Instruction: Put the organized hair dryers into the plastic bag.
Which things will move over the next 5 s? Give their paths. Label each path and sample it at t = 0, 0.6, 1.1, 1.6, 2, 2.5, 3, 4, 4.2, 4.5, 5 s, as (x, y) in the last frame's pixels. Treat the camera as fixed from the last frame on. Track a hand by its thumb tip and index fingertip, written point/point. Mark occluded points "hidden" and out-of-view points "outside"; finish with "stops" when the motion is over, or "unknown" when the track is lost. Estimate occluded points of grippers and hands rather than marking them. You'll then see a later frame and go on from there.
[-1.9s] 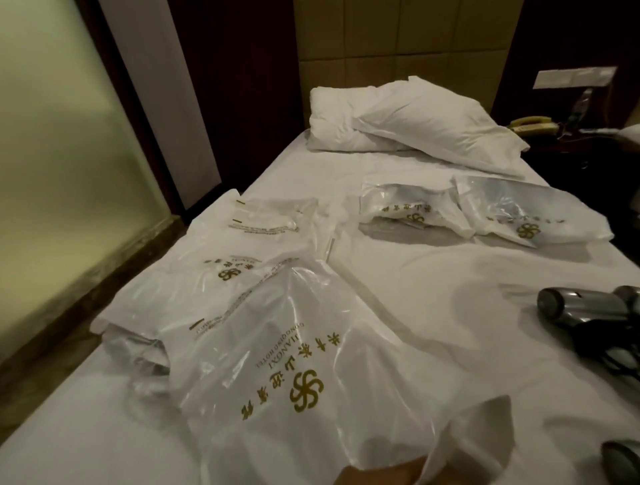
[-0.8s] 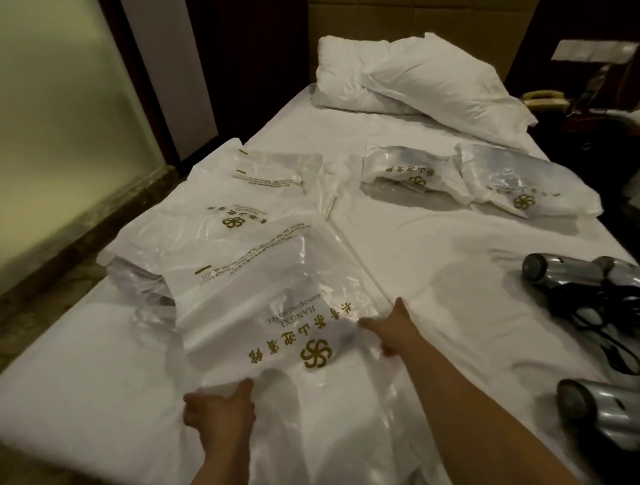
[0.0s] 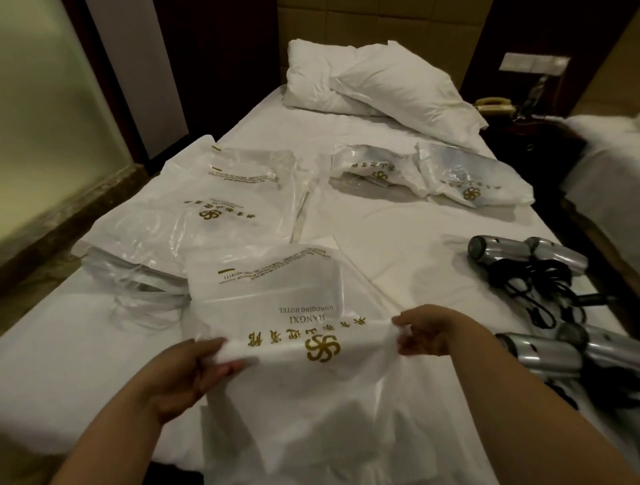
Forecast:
white plastic bag with gold logo: (305, 335) (317, 268) (322, 334) (323, 334) (319, 328) (356, 296) (365, 221) (377, 215) stops
white plastic bag with gold logo: (200, 210) (200, 210) (200, 210) (200, 210) (200, 210) (200, 210) (200, 210) (200, 210) (200, 210) (210, 229) (215, 232)
left hand: (227, 344)/(238, 341) (254, 248)/(245, 223) (228, 398)/(236, 384) (310, 338)/(291, 310) (301, 337)/(237, 337) (352, 302)/(358, 294) (346, 216)/(343, 204) (296, 270)/(303, 238) (221, 276)/(224, 243) (189, 310)/(199, 292) (199, 288)/(199, 264)
right hand: (391, 329)/(392, 329) (398, 268)/(400, 262) (409, 398)/(413, 390) (364, 326)/(391, 310) (368, 332)/(428, 334) (396, 315)/(407, 284) (408, 231)/(423, 214) (315, 275)/(319, 249) (260, 290)/(271, 278) (251, 278)/(271, 273) (278, 277)/(273, 278)

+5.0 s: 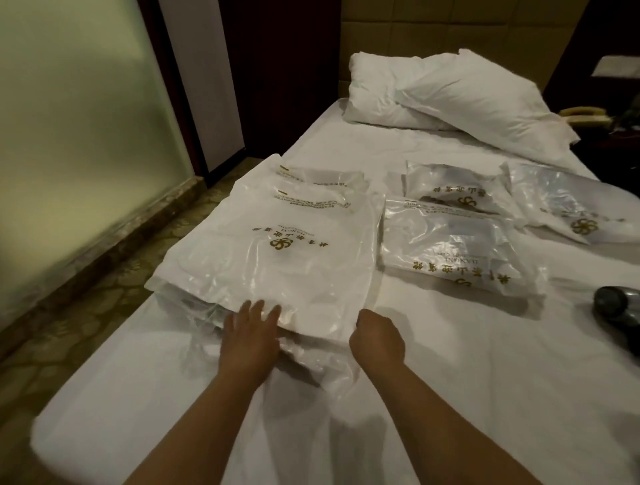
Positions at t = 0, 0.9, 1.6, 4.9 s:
white plastic bag with gold logo: (278, 255) (371, 302) (376, 315) (393, 379)
left hand: (277, 333)/(275, 304) (434, 470)/(408, 479) outside/(437, 422) (497, 469)/(478, 408)
right hand: (368, 329)/(359, 328) (459, 439)/(443, 442) (536, 459)/(526, 462) outside

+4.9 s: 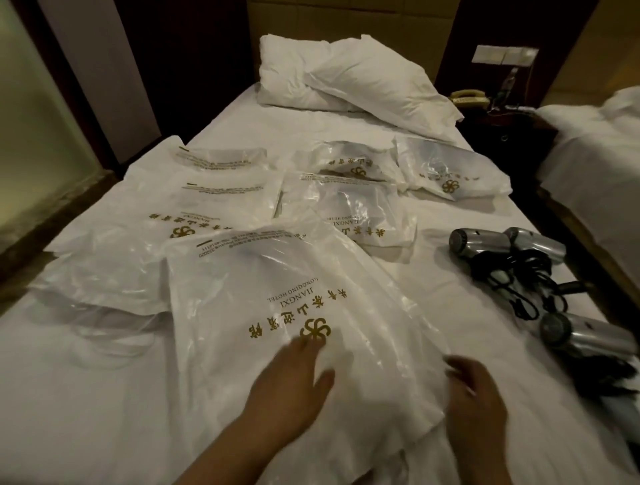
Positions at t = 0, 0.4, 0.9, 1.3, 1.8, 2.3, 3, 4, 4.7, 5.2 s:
white plastic bag with gold logo: (305, 335) (298, 332) (298, 331) (297, 326) (299, 268) (325, 347) (326, 357) (329, 353) (342, 354) (347, 265)
left hand: (333, 365)/(328, 326) (312, 371)/(295, 334) (242, 342)/(180, 355) (227, 344)/(223, 354) (204, 273)/(201, 255) (236, 416)/(243, 375) (315, 328)/(294, 295) (296, 343)/(269, 323) (299, 359)/(293, 349) (304, 269)/(302, 245)
right hand: (450, 377)/(441, 359) (305, 354)/(310, 322) (365, 308)/(405, 278) (352, 298)/(362, 303) (375, 256)/(376, 246) (426, 393)/(426, 371) (329, 334)/(343, 300) (362, 349)/(369, 320) (406, 382)/(405, 364) (404, 285)/(405, 272)

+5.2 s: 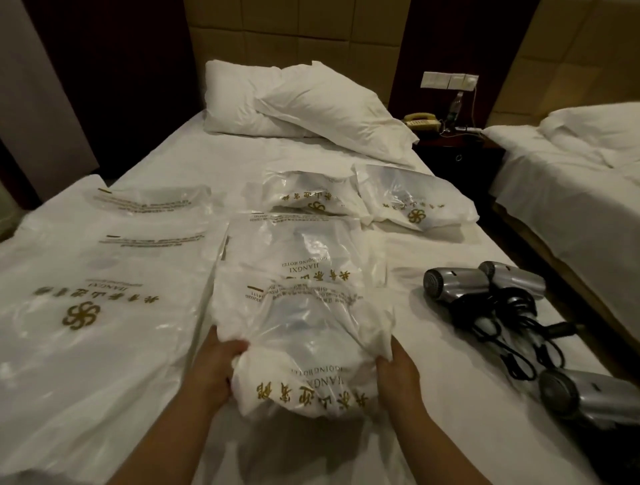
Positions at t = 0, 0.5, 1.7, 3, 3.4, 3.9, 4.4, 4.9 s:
white plastic bag with gold logo: (305, 345) (303, 343) (363, 342) stops
white plastic bag with gold logo: (85, 325) (85, 325) (43, 408) (169, 425) (202, 455) (225, 399) (263, 369) (249, 392)
silver hair dryer with black cord: (462, 298) (462, 298) (462, 298) (462, 298) (462, 298) (462, 298) (461, 301) (470, 412)
left hand: (251, 349)/(248, 314) (228, 353)/(213, 334) outside outside outside/(68, 423) (344, 428)/(304, 375) (356, 410)/(333, 388) (342, 432)/(343, 420)
right hand: (380, 354)/(379, 333) (382, 365)/(408, 340) (144, 473)/(175, 441) (325, 466)/(322, 477) (358, 455)/(354, 441) (460, 423)/(456, 396) (456, 335)/(472, 338) outside

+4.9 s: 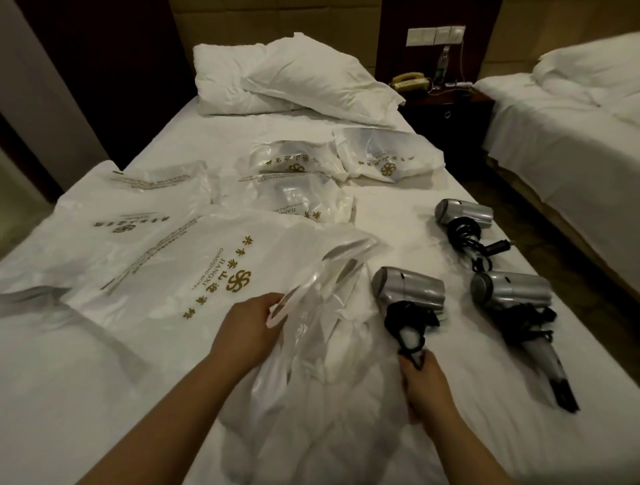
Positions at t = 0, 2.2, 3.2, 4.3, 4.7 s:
white plastic bag with gold logo: (230, 285) (182, 340) (193, 345) (119, 354) (125, 366)
left hand: (289, 298)/(295, 298) (210, 393)/(225, 348) (140, 380)/(132, 391) (13, 403)/(28, 384) outside
right hand: (398, 354)/(405, 358) (363, 345)/(348, 334) (246, 301)/(265, 287) (221, 358)/(222, 343) (244, 375)/(265, 327)

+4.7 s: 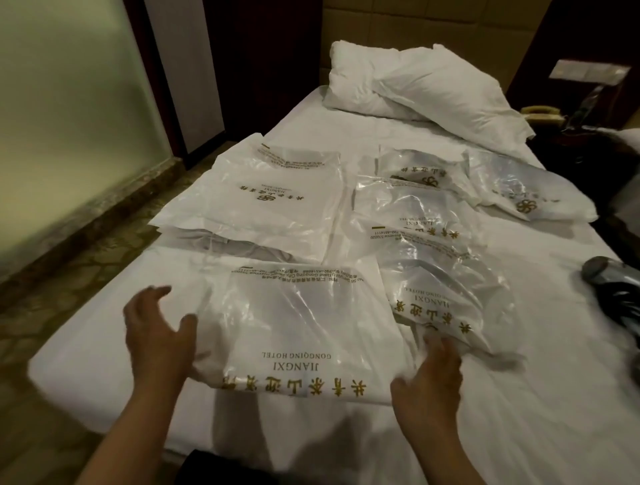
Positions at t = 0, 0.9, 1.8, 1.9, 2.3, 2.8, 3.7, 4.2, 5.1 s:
white plastic bag with gold logo: (295, 328) (298, 334) (301, 325) (345, 301) (534, 264) (522, 234) (536, 236) stops
white plastic bag with gold logo: (260, 198) (260, 198) (260, 198) (260, 198) (260, 198) (260, 198) (260, 198) (267, 205) (305, 262)
left hand: (187, 312)/(167, 285) (281, 327)/(240, 296) (261, 349)/(266, 333) (317, 335)/(310, 307) (493, 270)/(505, 268) (494, 237)/(489, 223) (374, 245)/(376, 214) (240, 263)/(235, 241) (316, 302)/(303, 320)
right hand: (402, 375)/(427, 335) (327, 355)/(344, 328) (368, 363)/(381, 311) (418, 344)/(430, 294) (594, 297)/(624, 268) (572, 254)/(585, 231) (382, 254)/(385, 227) (278, 283)/(282, 256) (364, 322)/(358, 331)

